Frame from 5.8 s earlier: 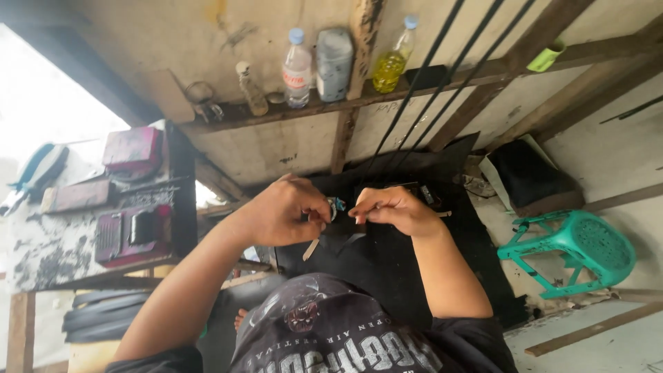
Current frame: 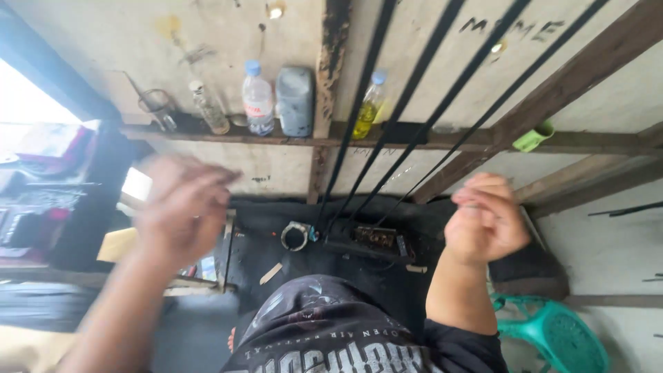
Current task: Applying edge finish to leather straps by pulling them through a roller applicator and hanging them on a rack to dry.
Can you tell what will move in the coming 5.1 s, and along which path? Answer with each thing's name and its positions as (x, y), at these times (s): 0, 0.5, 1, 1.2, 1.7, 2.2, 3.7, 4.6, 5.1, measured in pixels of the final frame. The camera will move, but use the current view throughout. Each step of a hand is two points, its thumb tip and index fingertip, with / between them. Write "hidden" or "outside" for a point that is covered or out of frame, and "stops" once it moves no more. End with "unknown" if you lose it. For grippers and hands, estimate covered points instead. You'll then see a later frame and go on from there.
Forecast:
left hand: (225, 198)/(237, 185) outside (159, 372)/(157, 372) outside outside (61, 316)/(62, 316) outside outside outside
right hand: (466, 206)/(464, 194) (258, 249)/(256, 245) (191, 273)/(188, 271) (192, 285)/(188, 282) (219, 280)/(218, 277) (218, 317)/(222, 309) (2, 331)/(2, 310) (75, 339)/(85, 337) (97, 354)/(115, 347)

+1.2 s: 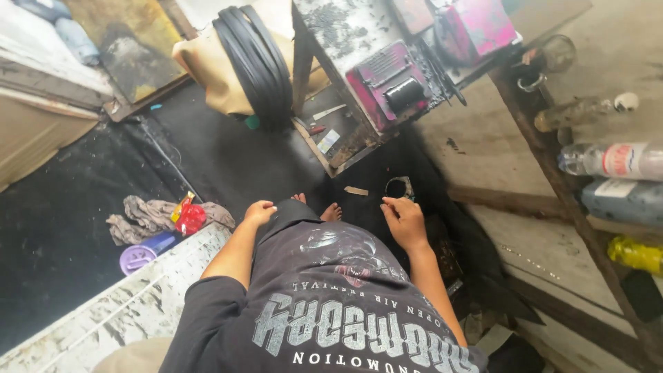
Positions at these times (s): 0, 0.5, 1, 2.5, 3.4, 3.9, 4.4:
black leather strap: hidden hidden hidden (227, 24) (248, 47) (268, 59) (298, 86)
left hand: (277, 205)/(273, 201) (265, 186)/(262, 184) (254, 81)/(252, 79) (238, 42)/(245, 44) outside outside outside
right hand: (384, 204)/(384, 199) (386, 207)/(386, 203) (349, 217)/(354, 213) (258, 85)/(265, 66) (305, 161)/(305, 162) (349, 227)/(353, 229) (394, 294)/(411, 303)

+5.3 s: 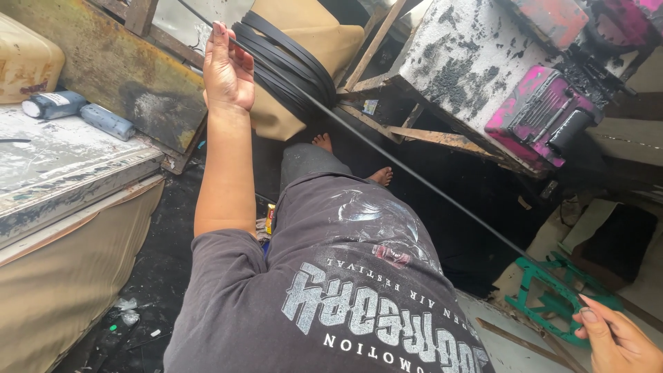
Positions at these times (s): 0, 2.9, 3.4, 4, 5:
black leather strap: (368, 143) (408, 168) (406, 164) (487, 194) (525, 26)
left hand: (217, 26)/(222, 28) (188, 24)/(200, 21) (438, 211)/(441, 203) (450, 187)/(453, 181) (500, 12)/(485, 11)
right hand: (586, 305)/(583, 298) (600, 311)/(621, 310) (449, 216)/(453, 206) (565, 228)/(601, 207) (627, 142)/(641, 134)

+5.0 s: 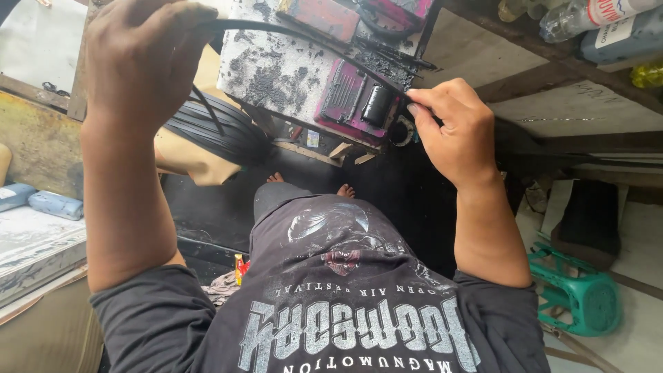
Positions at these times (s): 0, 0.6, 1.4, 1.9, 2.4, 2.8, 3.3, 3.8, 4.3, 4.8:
black leather strap: (249, 26) (241, 28) (242, 36) (257, 52) (312, 75) (350, 91) (384, 108) (405, 115) (322, 76) (313, 73)
left hand: (215, 19)/(206, 21) (202, 8)/(214, 13) (211, 10)/(213, 23) (232, 31)/(226, 57) (288, 51)/(275, 73) (328, 72)/(324, 89) (369, 97)/(365, 102) (388, 107)/(393, 109) (310, 74)/(306, 63) (290, 50)/(279, 62)
right hand: (415, 104)/(412, 93) (390, 93)/(384, 91) (385, 89)/(376, 97) (407, 99)/(397, 106) (454, 123)/(442, 127) (486, 140)/(476, 144) (506, 154)/(501, 156) (447, 125)/(430, 119) (416, 101)/(395, 99) (399, 97)/(377, 97)

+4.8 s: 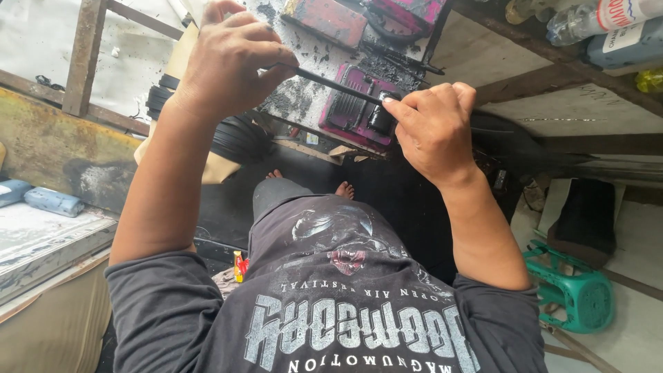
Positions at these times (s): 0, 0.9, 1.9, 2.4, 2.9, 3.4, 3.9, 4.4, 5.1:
black leather strap: (321, 81) (406, 116) (356, 97) (333, 84) (369, 99) (417, 116) (433, 128) (363, 98) (361, 98)
left hand: (297, 56)/(286, 69) (382, 106)/(379, 109) (316, 85)/(318, 72) (287, 53)/(275, 72) (329, 72)/(320, 81) (372, 102)/(363, 105) (397, 112)/(398, 108) (314, 82)/(310, 78) (311, 65)/(299, 78)
right hand: (408, 105)/(386, 106) (488, 142)/(464, 141) (442, 124)/(427, 123) (417, 112)/(394, 105) (453, 125)/(430, 123) (495, 143)/(471, 140) (492, 145)/(474, 134) (449, 124)/(433, 121) (446, 125)/(423, 121)

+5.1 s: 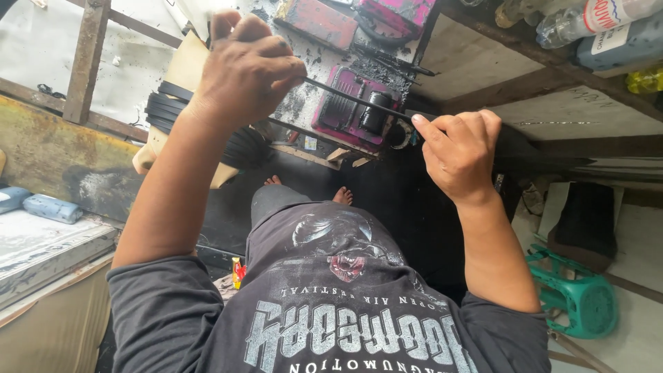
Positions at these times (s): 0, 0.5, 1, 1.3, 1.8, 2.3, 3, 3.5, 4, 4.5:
black leather strap: (354, 99) (408, 119) (425, 131) (420, 125) (370, 102) (356, 95) (420, 120) (439, 127) (404, 114) (348, 93)
left hand: (305, 68)/(293, 81) (346, 98)/(350, 99) (375, 108)/(376, 107) (387, 110)/(390, 108) (327, 87)/(326, 78) (306, 59)/(292, 79) (370, 99)/(367, 104) (397, 106)/(397, 106) (364, 100)/(371, 89) (300, 61)/(285, 78)
right hand: (438, 125)/(415, 122) (488, 147)/(462, 138) (494, 150)/(478, 140) (468, 131)/(448, 123) (443, 122)/(428, 120) (425, 115)/(410, 112) (491, 141)/(466, 137) (499, 145)/(483, 139) (459, 129)/(445, 122) (428, 115)/(403, 109)

